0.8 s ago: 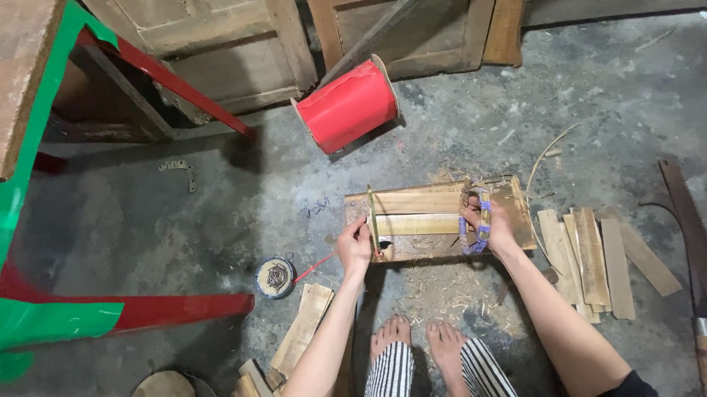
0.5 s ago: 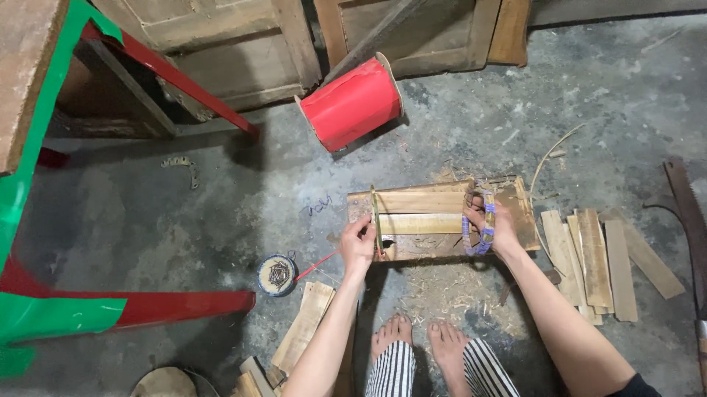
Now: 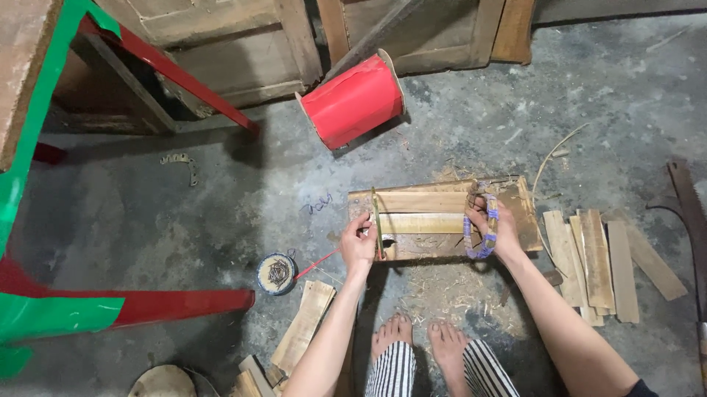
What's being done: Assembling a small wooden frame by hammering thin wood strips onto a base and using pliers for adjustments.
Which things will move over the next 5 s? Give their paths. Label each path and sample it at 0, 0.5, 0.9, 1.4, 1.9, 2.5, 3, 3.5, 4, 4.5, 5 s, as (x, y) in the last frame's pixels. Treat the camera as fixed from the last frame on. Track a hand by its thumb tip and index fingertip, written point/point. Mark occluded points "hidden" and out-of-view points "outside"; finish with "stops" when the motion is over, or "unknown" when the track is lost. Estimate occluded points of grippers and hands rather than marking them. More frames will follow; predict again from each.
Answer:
right hand: (469, 211)/(477, 202) (466, 212)/(475, 202) (477, 225)/(481, 215) (466, 230)/(473, 216) (472, 228)/(477, 211) stops

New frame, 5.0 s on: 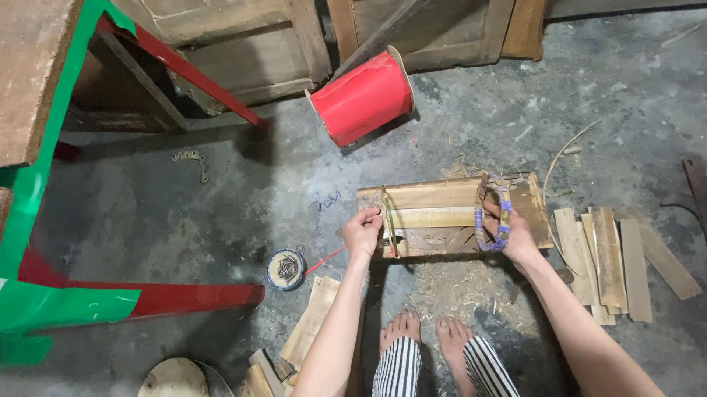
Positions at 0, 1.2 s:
left hand: (379, 220)/(377, 212) (362, 245)/(366, 238)
right hand: (483, 220)/(486, 203) (644, 287)/(631, 274)

